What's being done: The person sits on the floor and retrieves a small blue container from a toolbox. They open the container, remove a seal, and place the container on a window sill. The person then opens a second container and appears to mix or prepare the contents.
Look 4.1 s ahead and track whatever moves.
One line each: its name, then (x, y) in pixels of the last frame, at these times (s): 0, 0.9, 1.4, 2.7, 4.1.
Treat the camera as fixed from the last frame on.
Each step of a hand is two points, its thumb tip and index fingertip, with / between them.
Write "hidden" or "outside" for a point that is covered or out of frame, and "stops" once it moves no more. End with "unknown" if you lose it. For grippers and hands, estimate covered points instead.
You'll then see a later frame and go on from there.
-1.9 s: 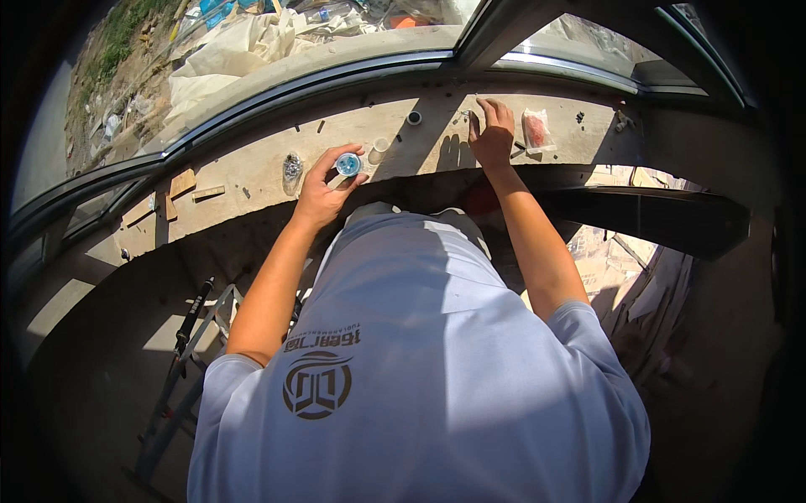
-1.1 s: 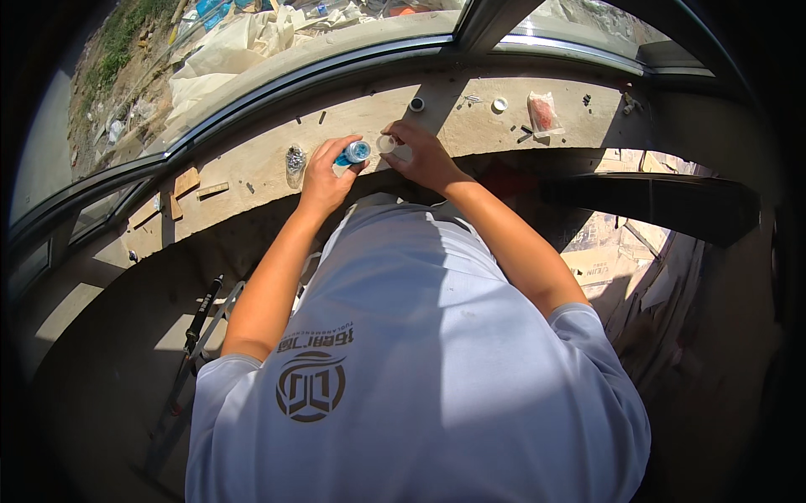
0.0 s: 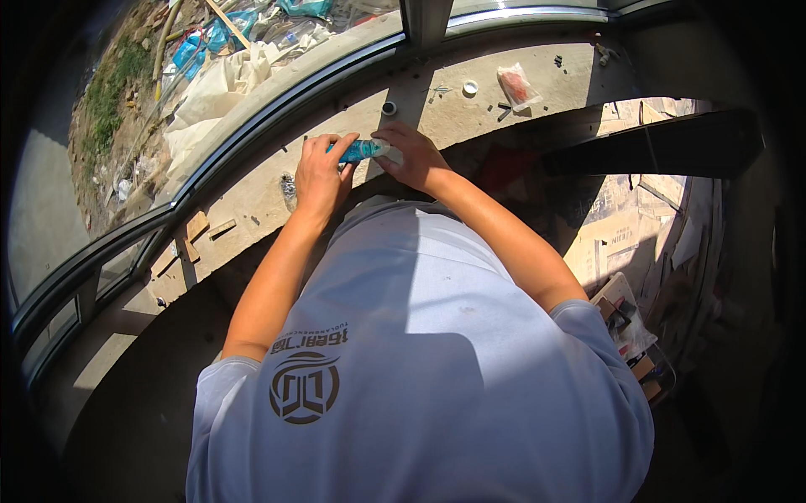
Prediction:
clear bottle of blue liquid: (358, 151) (349, 155) (357, 157) (342, 162) (348, 161)
small translucent cup: (389, 153) (384, 148) (383, 152) (396, 142) (403, 138)
white cap with black bulb insert: (389, 109) (389, 109) (389, 109) (389, 109) (418, 127)
right hand: (378, 160)/(374, 136) (379, 159)/(378, 137) (378, 161)/(375, 140) (395, 152)/(394, 132) (422, 136)/(414, 118)

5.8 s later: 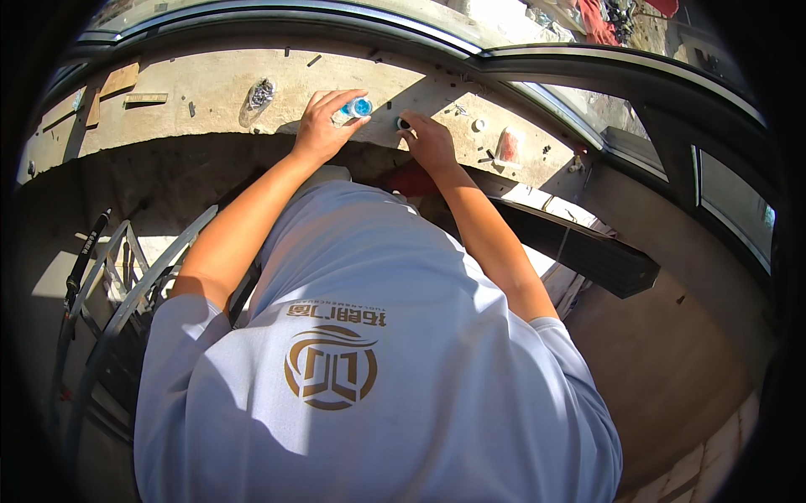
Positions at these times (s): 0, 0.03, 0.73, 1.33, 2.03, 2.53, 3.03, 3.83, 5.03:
small translucent cup: hidden hidden hidden hidden (430, 121) (695, 245) (700, 405) (651, 475) (612, 463)
white cap with black bulb insert: (404, 123) (404, 123) (402, 123) (401, 124) (444, 125) (717, 253) (713, 408) (663, 479) (616, 476)
left hand: (364, 120)/(365, 95) (365, 119)/(364, 94) (367, 105)/(364, 82) (364, 104)/(361, 78) (385, 119)/(388, 111) (734, 241)/(693, 214) (729, 419)/(719, 368) (650, 484)/(670, 449) (603, 458)/(640, 465)
right hand: (399, 133)/(402, 116) (399, 133)/(402, 116) (397, 134)/(401, 116) (396, 134)/(399, 116) (431, 137)/(437, 109) (691, 247)/(724, 213) (687, 387)/(722, 420) (644, 459)/(667, 488) (584, 436)/(614, 455)

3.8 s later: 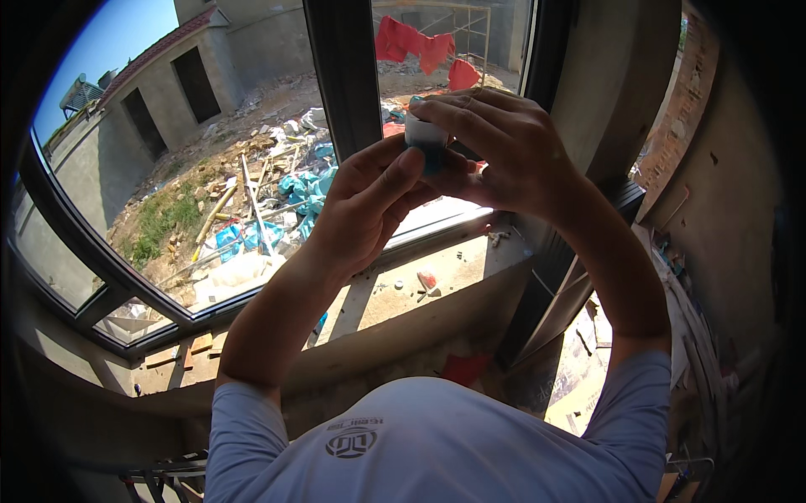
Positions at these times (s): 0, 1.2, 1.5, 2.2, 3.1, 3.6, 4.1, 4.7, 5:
small translucent cup: (426, 153) (376, 231) (367, 247) (320, 301) (270, 295) (238, 239) (223, 176) (229, 173) (241, 182)
white cap with black bulb insert: (426, 126) (390, 219) (379, 250) (325, 293) (278, 297) (247, 241) (218, 166) (235, 180) hidden
left hand: (405, 151)/(445, 139) (401, 246)/(388, 190) (385, 275)/(374, 225) (332, 311)/(322, 285) (261, 286)/(278, 283) (229, 233)/(241, 227) (209, 173)/(216, 156) (229, 186)/(226, 151) (243, 201)/(236, 158)
right hand: (418, 182)/(416, 108) (475, 283)/(475, 231) (481, 320)/(483, 286) (492, 381)/(498, 371) (502, 414)/(507, 411) (500, 423)/(506, 420) stops

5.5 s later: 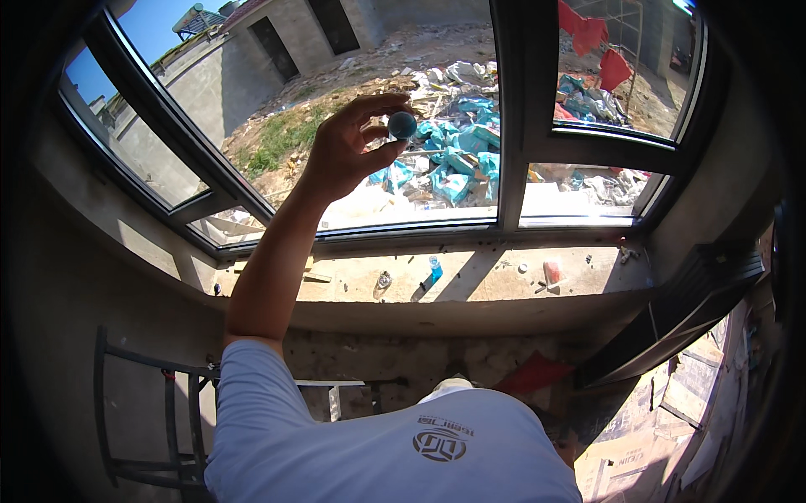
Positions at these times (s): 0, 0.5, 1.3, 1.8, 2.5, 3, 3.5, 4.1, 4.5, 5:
small translucent cup: (402, 126) (395, 119) (377, 61) (396, 74) (551, 267) (562, 271) (568, 273) (557, 275) (552, 277) (553, 282)
white cap with black bulb insert: hidden hidden (392, 72) (411, 81) (556, 284) (566, 287) (571, 291) (560, 293) (556, 294) (556, 300)
left hand: (403, 150)/(401, 99) (399, 144)/(391, 92) (357, 65)/(376, 42) (372, 72)/(404, 53) (533, 251)/(561, 246) (548, 258)/(574, 251) (555, 261)/(579, 256) (541, 263)/(568, 259) (533, 262)/(563, 261) (535, 269)/(565, 265)
right hand: (552, 443)/(556, 442) (553, 439)/(557, 438) (551, 440)/(556, 439) (552, 437)/(555, 436) (553, 344)/(587, 299) (548, 342)/(579, 295) (551, 338)/(587, 293) (541, 339)/(570, 296) (540, 343)/(570, 300) (535, 344)/(566, 301)

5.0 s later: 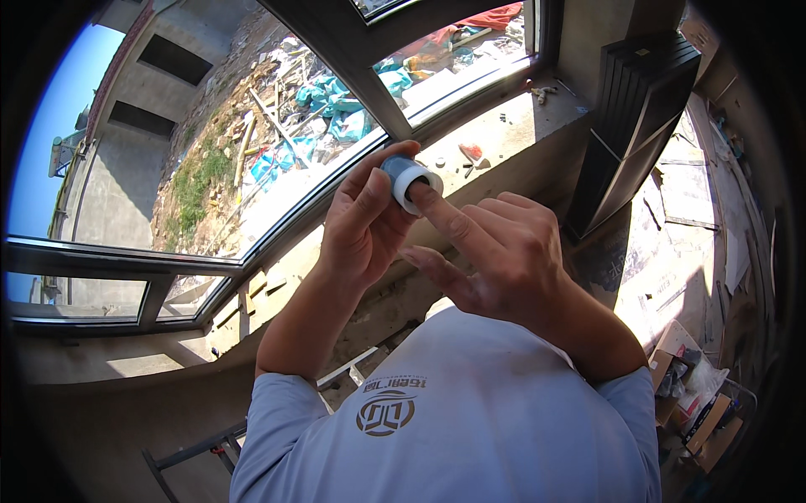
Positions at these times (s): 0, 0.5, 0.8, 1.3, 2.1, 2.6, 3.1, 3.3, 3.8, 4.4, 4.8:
small translucent cup: (399, 171) (394, 176) (391, 177) (420, 187) (448, 212) (445, 207) (432, 203) (427, 207) (438, 219) (449, 232) hidden
white cap with black bulb insert: (417, 187) (412, 190) (408, 189) (447, 189) (458, 199) (464, 205) (455, 204) (445, 207) (442, 224) (457, 243) (460, 242)
left hand: (360, 173)/(408, 143) (359, 179)/(401, 151) (354, 178)/(401, 152) (421, 218)/(407, 151) (451, 242)/(437, 164) (449, 237)/(431, 156) (419, 219)/(443, 179) (409, 215)/(447, 186) (406, 210)/(454, 199) (431, 210)/(466, 226) (438, 205)/(471, 233)
right hand: (416, 250)/(414, 185) (419, 245)/(417, 189) (424, 240)/(425, 193) (433, 231)/(457, 168) (438, 238)/(451, 184) (445, 233)/(458, 183) (452, 227)/(457, 177) (446, 230)/(450, 180) (431, 249)/(439, 194) (438, 267)/(455, 219) (443, 252)/(455, 221)

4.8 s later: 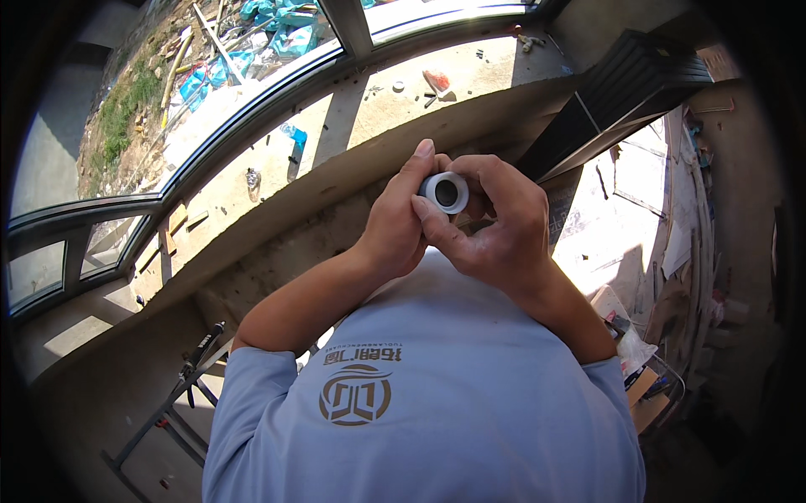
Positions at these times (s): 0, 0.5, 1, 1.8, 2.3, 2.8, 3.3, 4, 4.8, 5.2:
small translucent cup: hidden hidden hidden (454, 191) (454, 176) (429, 170) (299, 143) (265, 137) (267, 124) (253, 97)
white cap with black bulb insert: (446, 192) (481, 207) (497, 210) (470, 189) (491, 159) (447, 158) (388, 112) (317, 95) (312, 112) (294, 103)
left hand: (418, 140)/(457, 182) (450, 157)/(483, 202) (468, 162)/(495, 211) (432, 141)/(474, 185) (429, 126)/(470, 173) (396, 130)/(445, 151) (269, 151)/(305, 131) (268, 146)/(263, 130) (270, 136)/(266, 117) (251, 117)/(253, 86)
right hand: (423, 203)/(448, 167) (455, 219)/(468, 185) (473, 213)/(484, 181) (474, 206)/(471, 149) (507, 180)/(497, 135) (461, 169)/(458, 126) (394, 110)/(392, 96) (311, 94)/(327, 84) (303, 128)/(313, 102) (292, 121)/(295, 90)

